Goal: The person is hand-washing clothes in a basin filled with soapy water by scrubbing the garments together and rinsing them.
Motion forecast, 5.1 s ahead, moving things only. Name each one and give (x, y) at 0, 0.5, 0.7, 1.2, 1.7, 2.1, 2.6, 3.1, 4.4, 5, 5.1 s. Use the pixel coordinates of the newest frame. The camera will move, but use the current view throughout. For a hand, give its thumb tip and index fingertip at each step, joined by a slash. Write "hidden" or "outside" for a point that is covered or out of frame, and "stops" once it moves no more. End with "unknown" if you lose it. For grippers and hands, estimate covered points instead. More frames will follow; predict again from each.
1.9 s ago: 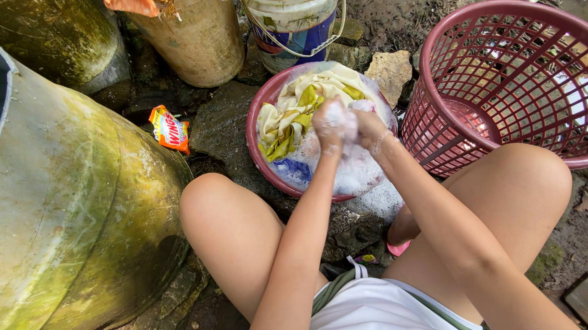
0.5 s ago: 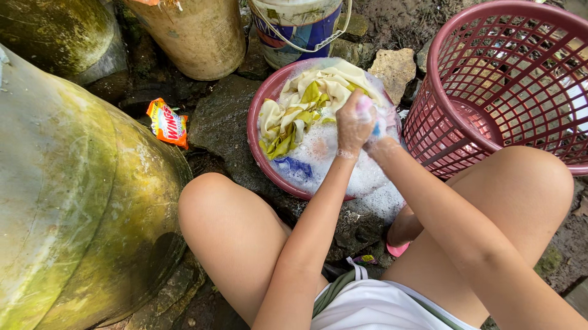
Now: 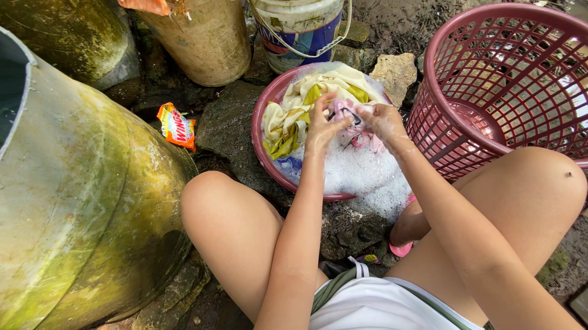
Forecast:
small pale pink garment: (351, 121) (350, 127) (352, 126) (358, 126) (350, 124) (352, 125) (369, 145) hidden (352, 140) (368, 140) (378, 141)
left hand: (351, 121)/(334, 94) (338, 108)/(334, 102) (337, 116)/(333, 106) (350, 126)/(341, 103) (333, 109)/(329, 103) (339, 132)/(346, 114) (336, 162)/(340, 149) (339, 172)/(341, 162) (340, 131)/(340, 116) (349, 127)/(353, 125) (360, 129)/(364, 121)
right hand: (357, 112)/(361, 114) (351, 120)/(357, 113) (367, 124)/(362, 117) (352, 117)/(349, 109) (368, 105)/(370, 103) (365, 133)/(355, 115) (354, 157)/(349, 148) (357, 168)/(358, 166) (367, 132)/(364, 123) (334, 160)/(341, 154) (338, 150)/(343, 146)

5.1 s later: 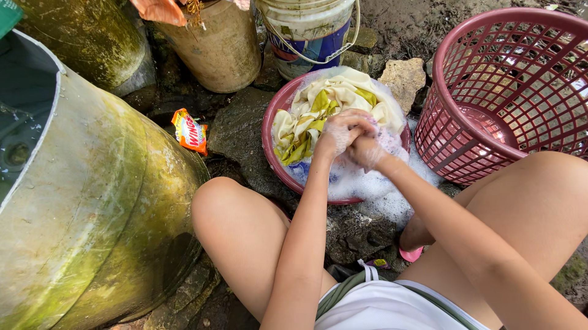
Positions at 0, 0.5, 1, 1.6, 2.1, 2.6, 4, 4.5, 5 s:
small pale pink garment: (381, 140) (363, 123) (350, 129) (357, 146) (356, 140) (363, 138) (364, 133) (363, 137) (383, 136)
left hand: (363, 129)/(367, 121) (361, 105)/(357, 98) (341, 118)/(335, 111) (350, 109)/(346, 106) (397, 117)/(390, 131) (351, 122)/(350, 122) (365, 125)/(362, 119) (348, 132)/(346, 122) (394, 129)/(391, 128)
right hand: (342, 150)/(347, 146) (377, 109)/(365, 115) (369, 92)/(350, 105) (366, 132)/(361, 135) (364, 125)/(357, 135) (371, 112)/(349, 121) (366, 122)/(354, 126) (375, 103)/(360, 104) (367, 126)/(363, 126)

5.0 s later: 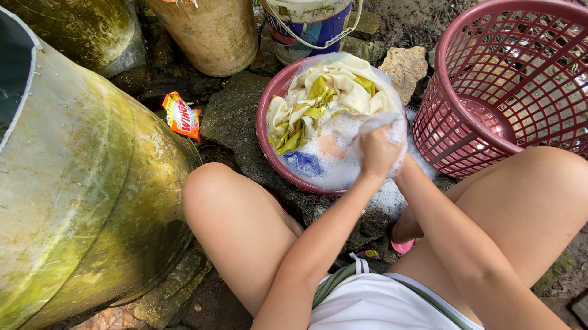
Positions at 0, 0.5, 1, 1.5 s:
small pale pink garment: (388, 133) (362, 133) (363, 126) (393, 133)
left hand: (400, 126)/(397, 124) (352, 111)/(354, 119) (342, 110)/(357, 113) (402, 118)/(396, 120)
right hand: (371, 121)/(366, 121) (363, 122)/(357, 125) (383, 105)/(370, 105) (378, 106)/(370, 113)

